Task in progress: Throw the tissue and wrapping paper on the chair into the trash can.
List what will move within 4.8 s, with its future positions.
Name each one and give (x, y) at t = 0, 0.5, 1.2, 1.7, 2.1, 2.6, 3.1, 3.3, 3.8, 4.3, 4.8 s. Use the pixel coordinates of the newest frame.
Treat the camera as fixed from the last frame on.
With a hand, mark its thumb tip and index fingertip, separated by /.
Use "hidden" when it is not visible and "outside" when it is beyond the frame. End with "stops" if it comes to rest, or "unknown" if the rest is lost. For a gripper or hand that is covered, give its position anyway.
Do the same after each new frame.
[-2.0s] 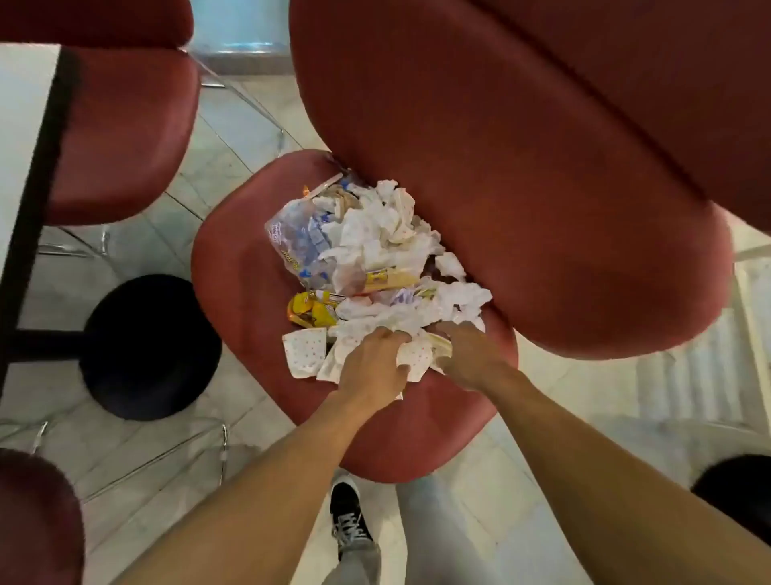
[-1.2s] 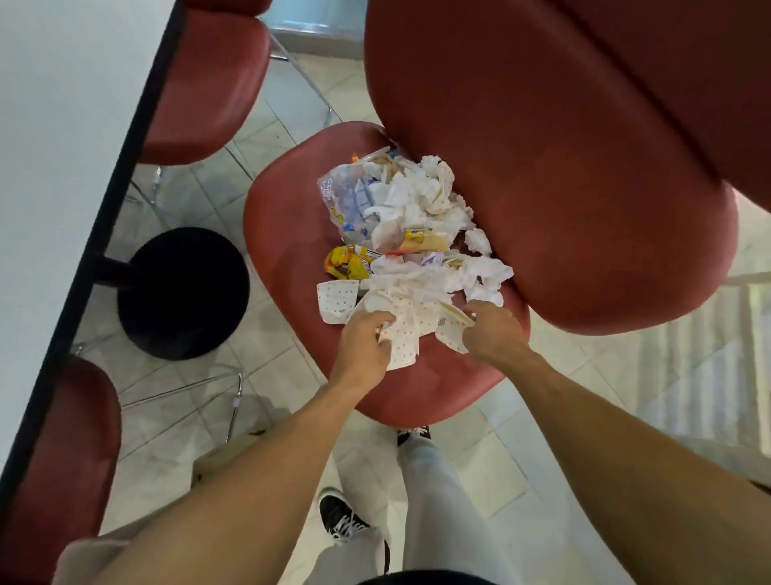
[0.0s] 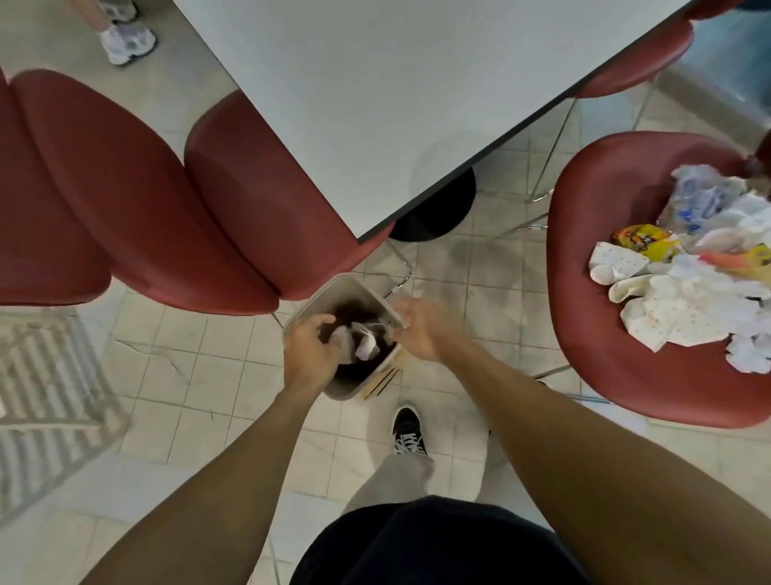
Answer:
flattened dotted paper cup: (648, 324) (648, 324) (648, 324) (650, 326) (635, 325) (477, 305) (317, 336) (341, 339) hidden hidden hidden
flattened dotted paper cup: (695, 326) (695, 326) (695, 326) (703, 329) (735, 347) (548, 303) (375, 323) (361, 341) hidden hidden hidden
left hand: (337, 335)/(334, 319) (514, 295)/(515, 278) (661, 330)/(644, 298) (660, 328)/(638, 312) (646, 328)/(620, 313) (479, 312)/(452, 297) (324, 343)/(296, 339) (336, 347)/(314, 338) (485, 314)/(461, 292) (619, 283)/(615, 262) (607, 268)/(617, 259)
right hand: (390, 329)/(390, 307) (583, 309)/(580, 294) (718, 337)/(751, 326) (719, 337)/(728, 326) (748, 363)/(759, 355) (570, 309)/(571, 300) (390, 318)/(400, 304) (388, 328)/(398, 315) (553, 322)/(563, 313) (673, 333)/(681, 339) (652, 327)/(657, 335)

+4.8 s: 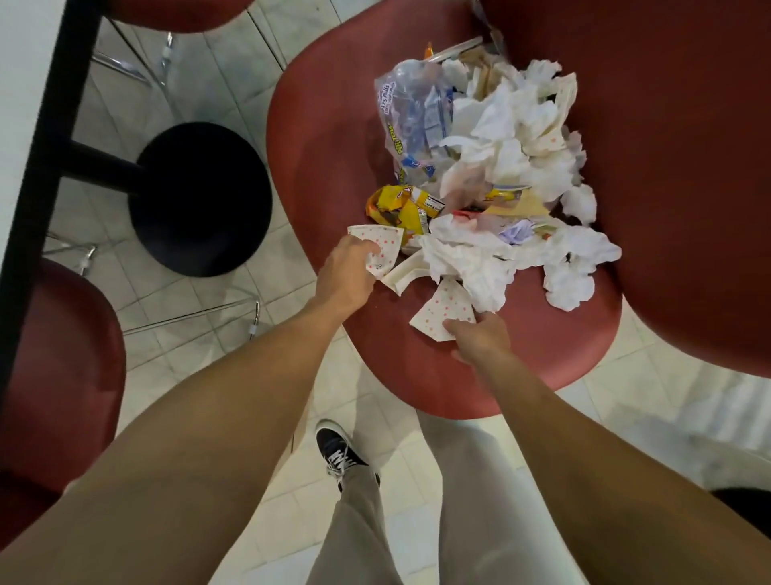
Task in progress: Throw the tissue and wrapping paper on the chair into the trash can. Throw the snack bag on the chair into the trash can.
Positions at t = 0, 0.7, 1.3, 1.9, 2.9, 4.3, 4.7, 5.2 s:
flattened dotted paper cup: (377, 247) (284, 348) (78, 564) outside hidden hidden hidden hidden
flattened dotted paper cup: (442, 311) (363, 373) (158, 507) outside hidden hidden hidden hidden
folded white paper cup: (406, 273) (406, 273) (406, 273) (406, 273) (406, 273) (304, 379) (177, 483) outside
large crumpled white tissue: (470, 257) (470, 257) (470, 257) (470, 257) (470, 257) (443, 319) (306, 385) (113, 487)
left hand: (368, 274)/(377, 250) (292, 373)/(289, 350) (82, 580)/(83, 554) outside (389, 319)/(379, 288) (291, 413)/(298, 394) (175, 513)/(175, 502) outside
right hand: (446, 322)/(463, 315) (373, 393)/(382, 387) (169, 526)/(186, 500) (133, 577)/(153, 542) (467, 321)/(492, 289) (474, 392)/(470, 366) (287, 506)/(282, 484) outside

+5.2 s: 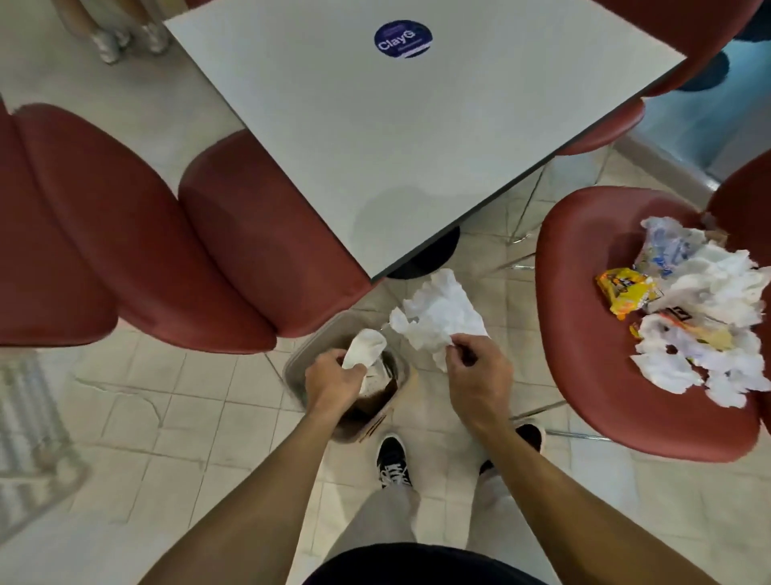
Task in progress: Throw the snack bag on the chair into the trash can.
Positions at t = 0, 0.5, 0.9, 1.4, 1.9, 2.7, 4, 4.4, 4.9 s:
folded white paper cup: (364, 350) (318, 381) hidden hidden hidden hidden hidden hidden hidden
large crumpled white tissue: (436, 315) (359, 370) (361, 373) (361, 373) (361, 373) (361, 373) (361, 373) hidden hidden
crumpled white tissue: (666, 367) (666, 367) (666, 367) (666, 367) (666, 367) (679, 382) (429, 372) (340, 381) hidden
small crumpled white tissue: (726, 388) (726, 388) (726, 388) (726, 388) (726, 388) (710, 395) (499, 374) (389, 373) hidden
left hand: (362, 364)/(354, 354) (318, 390)/(302, 388) (352, 387)/(343, 380) (493, 354)/(484, 342) (664, 362)/(660, 351) (671, 378)/(672, 377) (417, 379)/(424, 368) (327, 389)/(331, 377) (411, 355)/(421, 349)
right hand: (452, 346)/(451, 335) (369, 384)/(367, 368) (405, 385)/(398, 374) (550, 371)/(551, 354) (710, 396)/(712, 385) (722, 407)/(711, 391) (500, 379)/(499, 369) (387, 385)/(392, 362) (478, 362)/(485, 340)

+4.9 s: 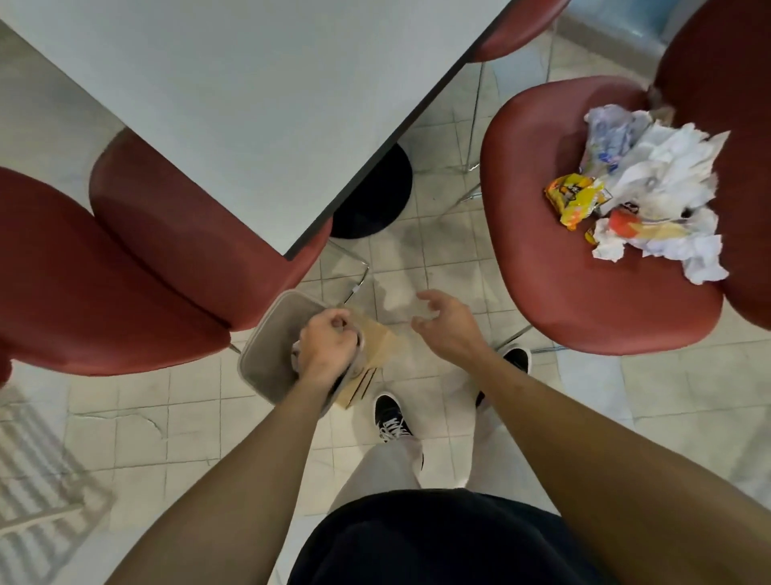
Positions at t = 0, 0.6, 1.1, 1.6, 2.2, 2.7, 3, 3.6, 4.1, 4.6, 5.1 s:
orange and yellow wrapper: (641, 226) (641, 226) (652, 232) (626, 219) (602, 196) (436, 246) (335, 306) (314, 342) stops
crumpled white tissue scrap: (704, 259) (704, 259) (702, 256) (684, 259) (667, 234) (486, 267) (379, 310) (305, 364) hidden hidden hidden
white tissue strip: (607, 242) (607, 242) (607, 242) (607, 242) (607, 242) (607, 242) (607, 242) (607, 242) (607, 242) (607, 242) (603, 220)
left hand: (349, 323)/(358, 315) (575, 249)/(571, 234) (657, 245)/(674, 207) (643, 207)/(645, 205) (624, 188)/(629, 191) (424, 250)/(429, 253) (295, 323)/(294, 329) (286, 364)/(265, 338) (400, 301)/(386, 269) (559, 236)/(552, 209) (588, 209)/(581, 164)
right hand: (415, 315)/(421, 289) (643, 265)/(652, 250) (706, 253)/(729, 235) (723, 251)/(716, 241) (707, 237)/(699, 219) (505, 267)/(498, 251) (389, 308)/(382, 285) (331, 350)/(327, 319) (447, 302)/(456, 270) (603, 260)/(611, 238) (601, 244)/(607, 218)

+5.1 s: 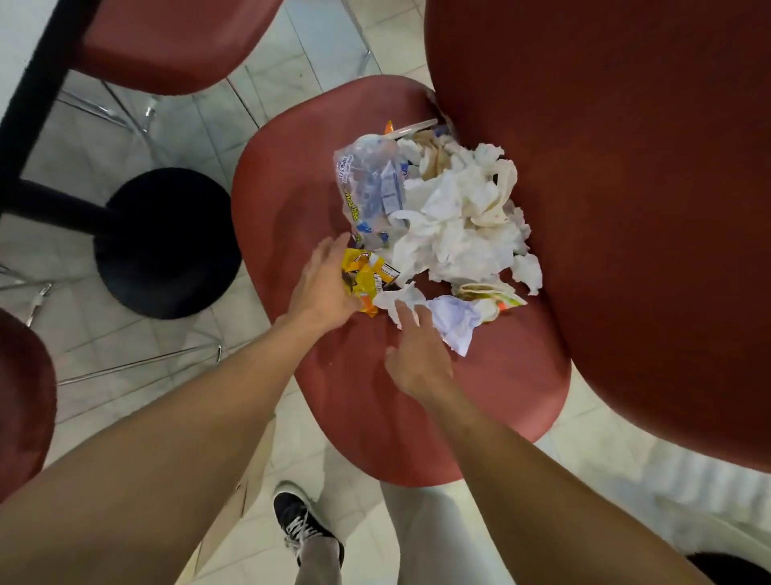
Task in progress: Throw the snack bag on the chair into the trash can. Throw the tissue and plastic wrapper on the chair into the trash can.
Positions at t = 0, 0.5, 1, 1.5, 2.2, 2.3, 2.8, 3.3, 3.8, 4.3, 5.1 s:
yellow snack bag: (365, 277) (367, 316) (290, 369) (65, 572) outside outside outside stops
white tissue strip: (400, 302) (400, 317) (313, 361) outside outside outside hidden hidden hidden hidden hidden
crumpled pale purple paper: (453, 322) (453, 322) (453, 322) (453, 322) (453, 322) (453, 322) (453, 322) (453, 322) (459, 318) (434, 322) (248, 508)
crushed paper cup: (489, 299) (489, 299) (489, 299) (489, 299) (489, 299) (489, 299) (489, 299) (489, 299) (496, 304) (483, 312) (312, 474)
left hand: (366, 305)/(344, 237) (355, 308)/(341, 275) (245, 395)/(231, 374) outside outside outside outside/(67, 584) (333, 446)/(326, 408) (476, 345)/(467, 314) (445, 341)/(447, 313) (241, 568)/(238, 523)
right hand: (395, 349)/(401, 301) (419, 336)/(411, 327) (330, 397)/(328, 375) outside outside outside outside (409, 439)/(412, 407) (505, 322)/(515, 286) (499, 315)/(497, 304) (322, 503)/(322, 485)

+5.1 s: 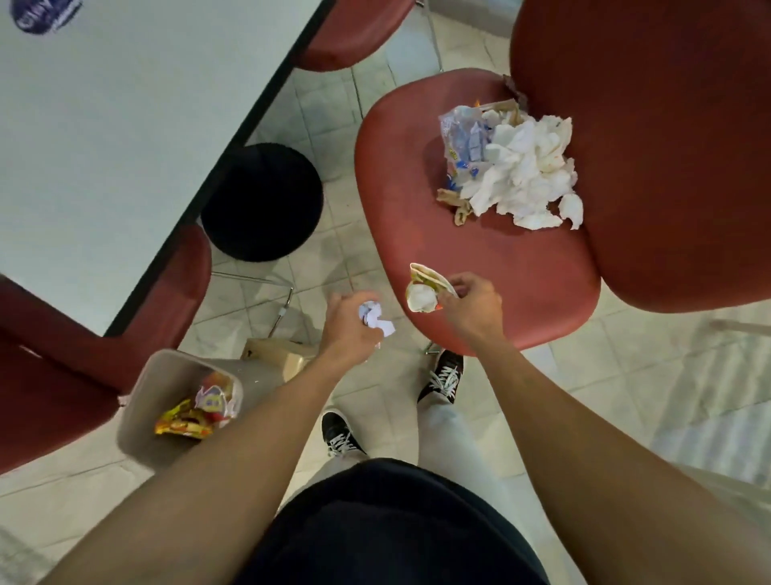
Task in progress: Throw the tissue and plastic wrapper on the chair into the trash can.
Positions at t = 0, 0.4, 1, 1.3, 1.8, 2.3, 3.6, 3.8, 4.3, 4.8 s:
crumpled pale purple paper: (375, 318) (229, 381) (142, 451) hidden hidden hidden hidden hidden hidden hidden
crushed paper cup: (428, 289) (286, 350) (163, 447) (166, 453) hidden hidden hidden hidden hidden hidden
torn white tissue: (488, 189) (488, 189) (488, 189) (488, 189) (488, 189) (488, 189) (510, 163) (510, 158) (448, 182) (293, 265)
bunch of white tissue: (532, 195) (532, 195) (532, 195) (532, 195) (532, 195) (532, 195) (535, 187) (537, 176) (499, 182) (387, 237)
left hand: (382, 333)/(382, 306) (225, 404)/(211, 377) (157, 472)/(115, 444) (160, 463)/(132, 420) (238, 380)/(218, 334) (387, 271)/(384, 231) (517, 154)/(525, 140) (521, 149)/(524, 133) (462, 197)/(461, 177) (289, 289)/(284, 271)
right hand: (442, 291)/(441, 284) (290, 354)/(290, 350) (161, 446)/(177, 435) (185, 424)/(198, 414) (259, 352)/(273, 335) (446, 234)/(456, 223) (563, 154)/(553, 143) (564, 148)/(557, 134) (520, 178)/(517, 159) (361, 259)/(360, 242)

